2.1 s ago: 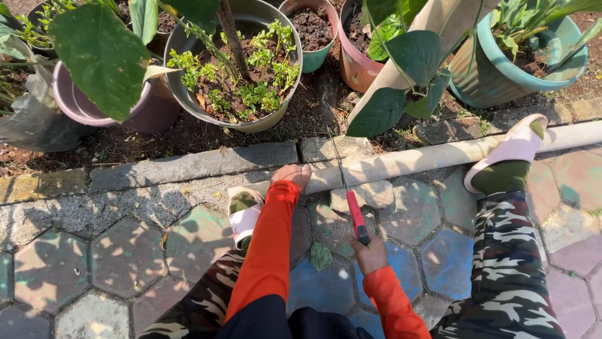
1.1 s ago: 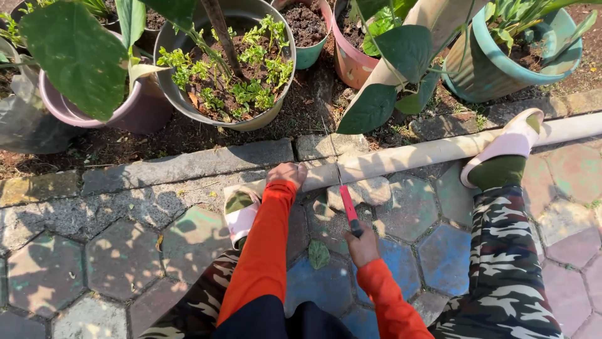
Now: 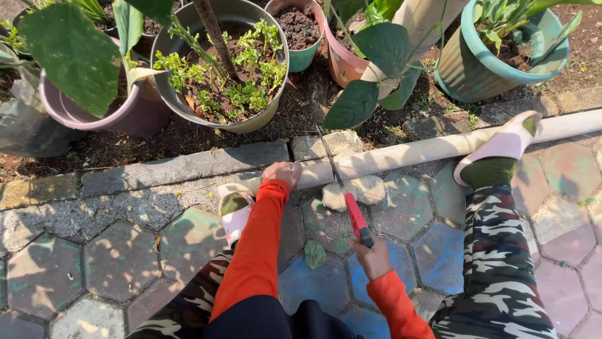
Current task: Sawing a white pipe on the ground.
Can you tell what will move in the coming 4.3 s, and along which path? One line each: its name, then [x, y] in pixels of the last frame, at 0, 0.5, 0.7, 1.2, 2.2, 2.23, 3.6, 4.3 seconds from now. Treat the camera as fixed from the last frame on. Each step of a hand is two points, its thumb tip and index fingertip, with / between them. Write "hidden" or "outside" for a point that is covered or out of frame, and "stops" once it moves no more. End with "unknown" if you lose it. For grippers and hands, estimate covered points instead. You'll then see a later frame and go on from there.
red-handled pruning saw: [350, 200] [332, 178] [338, 200] [345, 205] [332, 174] [332, 178] [340, 194] [337, 193]
short whitish bamboo piece: [277, 181] [269, 179] [268, 178] [265, 180] [269, 183] [270, 186] [269, 182] [267, 181]
left hand: [294, 170]/[290, 173] [294, 163]/[286, 169] [290, 161]/[284, 167] [305, 188]/[283, 171] [296, 188]/[288, 181] stops
right hand: [351, 242]/[358, 247] [332, 220]/[340, 223] [338, 241]/[344, 238] [345, 250]/[350, 256] [331, 218]/[337, 223] [332, 221]/[338, 226] [338, 236]/[344, 240] [337, 233]/[342, 233]

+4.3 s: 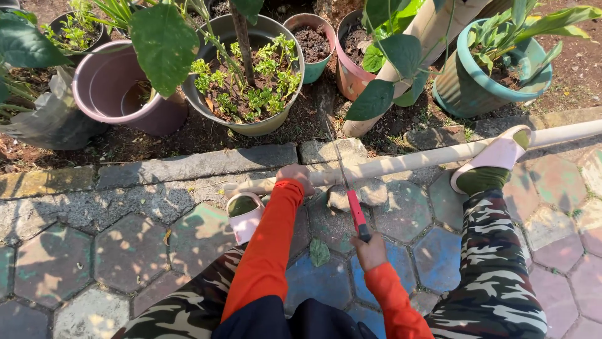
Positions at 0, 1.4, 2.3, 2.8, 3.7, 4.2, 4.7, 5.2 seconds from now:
red-handled pruning saw: [352, 197] [355, 207] [347, 172] [352, 197] [352, 193] [352, 177] [358, 204] [365, 203]
right hand: [352, 235]/[356, 236] [357, 244]/[362, 251] [346, 210]/[352, 211] [352, 239]/[357, 242] [352, 232]/[359, 236] [351, 215]/[358, 219] [359, 248]/[366, 252] [364, 240]/[370, 243]

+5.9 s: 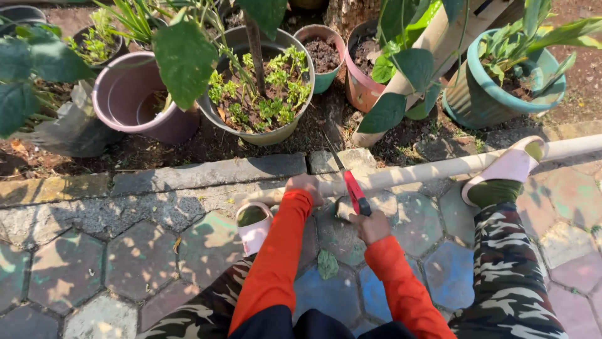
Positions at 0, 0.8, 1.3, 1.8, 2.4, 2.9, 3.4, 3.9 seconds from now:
red-handled pruning saw: [349, 177] [403, 199] [398, 199] [383, 305] [369, 273] stops
long whitish bamboo pipe: [456, 167] [470, 164] [462, 174] [497, 162] outside outside [581, 188] [561, 173]
short whitish bamboo piece: [293, 191] [295, 190] [296, 200] [266, 177] [284, 182] [260, 205] [294, 233] [324, 225]
left hand: [319, 202]/[310, 191] [318, 204]/[311, 191] [323, 215]/[312, 182] [289, 187]/[288, 170] [291, 195]/[298, 171] [276, 218]/[277, 177] [277, 263]/[274, 231] [333, 258]/[322, 230]
right hand: [352, 215]/[359, 222] [423, 237]/[437, 244] [407, 235]/[418, 235] [422, 338]/[420, 313] [496, 218]/[541, 169] [449, 182]/[465, 135] [430, 203]/[427, 158] [429, 194]/[427, 164]

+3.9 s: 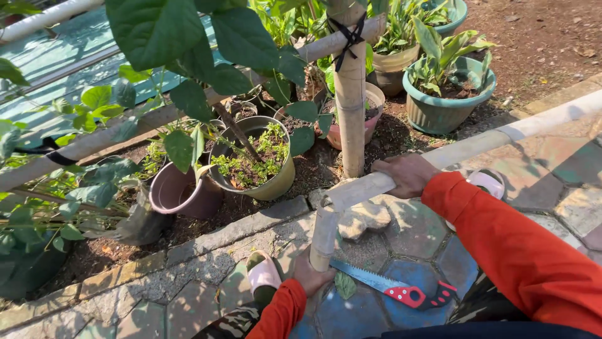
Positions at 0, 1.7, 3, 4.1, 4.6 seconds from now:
long whitish bamboo pipe: [466, 148] [463, 174] hidden [470, 172] [435, 174]
short whitish bamboo piece: [323, 243] [305, 213] hidden hidden hidden
left hand: [335, 268]/[324, 249] [307, 205]/[322, 202] unknown
right hand: [385, 194]/[376, 173] [353, 233]/[350, 202] [491, 206]/[485, 196] [430, 317]/[422, 287] [426, 308]/[412, 277]

